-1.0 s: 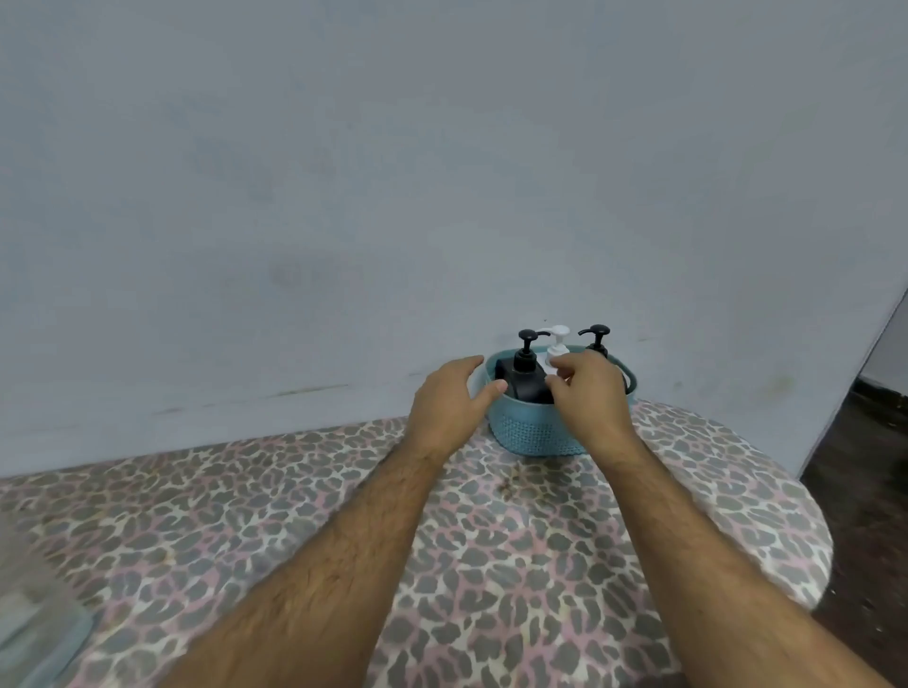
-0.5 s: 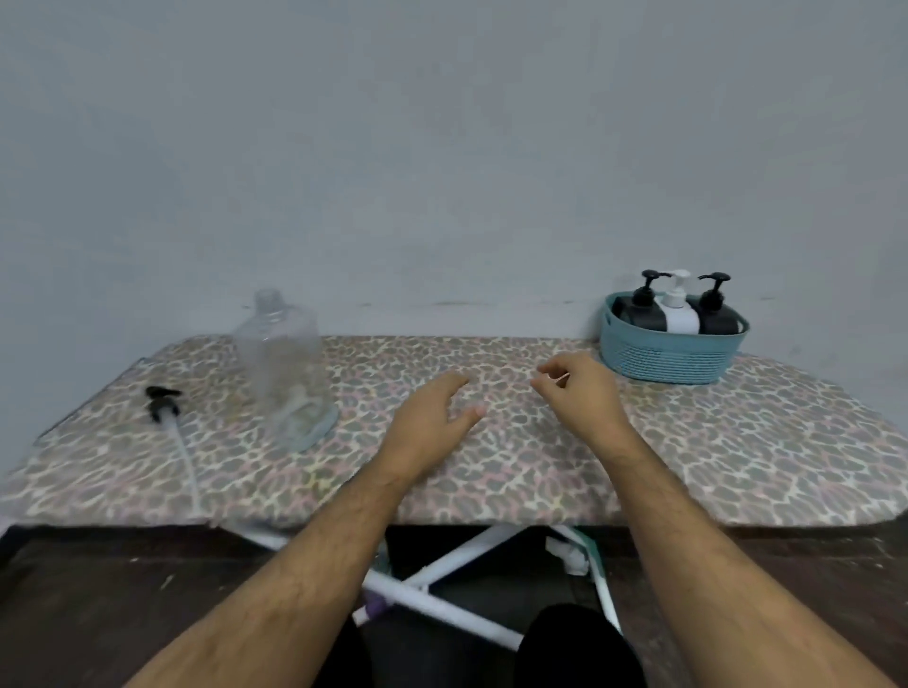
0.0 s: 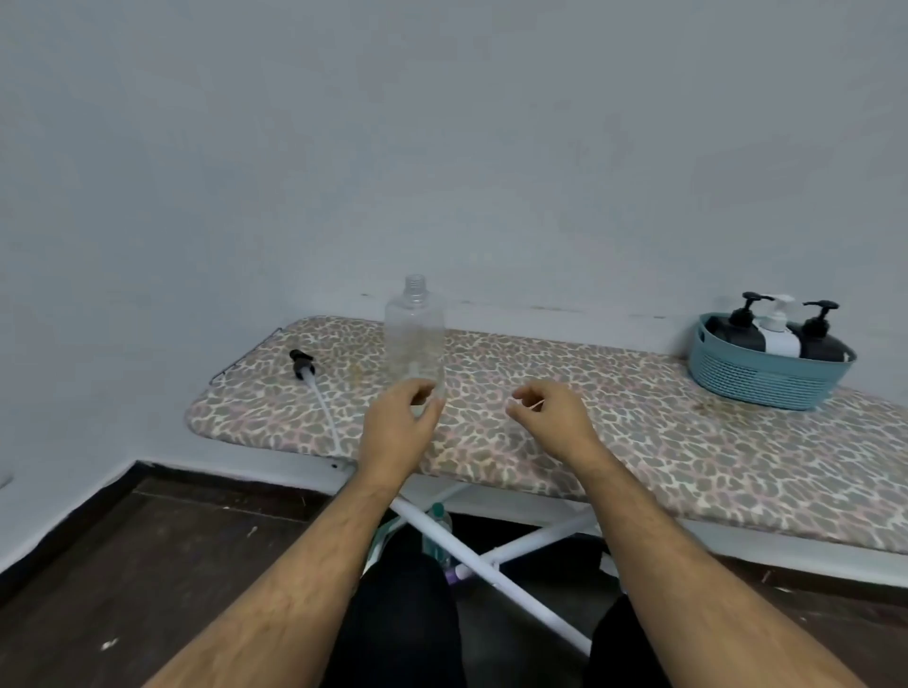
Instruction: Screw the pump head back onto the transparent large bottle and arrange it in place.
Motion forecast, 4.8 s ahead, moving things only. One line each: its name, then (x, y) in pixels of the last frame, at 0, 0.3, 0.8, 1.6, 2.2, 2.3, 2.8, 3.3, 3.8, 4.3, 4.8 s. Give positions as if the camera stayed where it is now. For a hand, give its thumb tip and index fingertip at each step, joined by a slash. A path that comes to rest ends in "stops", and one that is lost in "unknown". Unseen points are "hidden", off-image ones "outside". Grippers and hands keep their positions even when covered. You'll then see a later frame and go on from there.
large transparent bottle: (414, 340) (414, 340) (454, 349) (446, 362) (438, 363) (442, 364) (506, 367) (533, 376) stops
black pump head with long tube: (304, 367) (304, 367) (304, 367) (304, 362) (313, 355) (322, 338) (410, 203) (474, 108) (529, 205) (548, 263) (548, 294)
left hand: (441, 394)/(433, 386) (425, 376)/(381, 347) (445, 364)/(431, 330) (304, 345)/(289, 356) (322, 342)/(312, 371) (327, 323)/(323, 350) (410, 197)/(421, 213) (470, 103)/(484, 111) (528, 203)/(530, 204) (552, 260)/(553, 253) (551, 290)/(557, 282)
right hand: (509, 403)/(514, 396) (464, 378)/(467, 352) (456, 364)/(472, 322) (449, 378)/(461, 338) (439, 380)/(451, 339) (444, 380)/(456, 339) (508, 384)/(522, 344) (537, 395)/(548, 358) (535, 395)/(550, 354) (519, 353)/(556, 314) (514, 341)/(552, 308)

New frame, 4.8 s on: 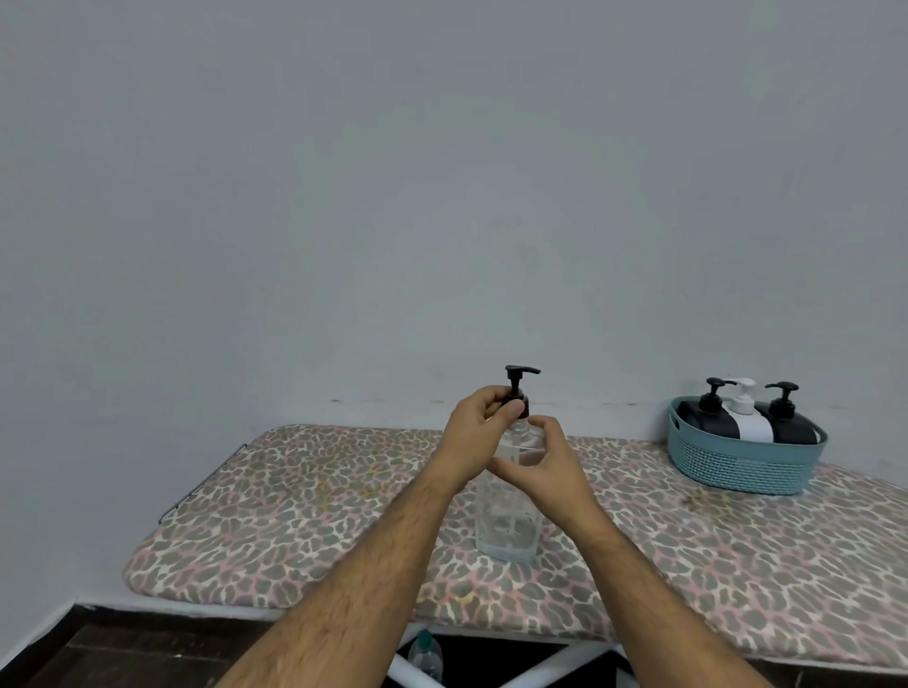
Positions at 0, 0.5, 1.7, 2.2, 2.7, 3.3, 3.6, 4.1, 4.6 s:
left hand: (517, 401)/(523, 392) (510, 410)/(523, 398) (535, 404)/(531, 399) (536, 404)/(523, 398) (536, 406)/(527, 396) (537, 406)/(516, 383) (517, 412)/(515, 385) (534, 410)/(524, 413) (536, 408)/(526, 414)

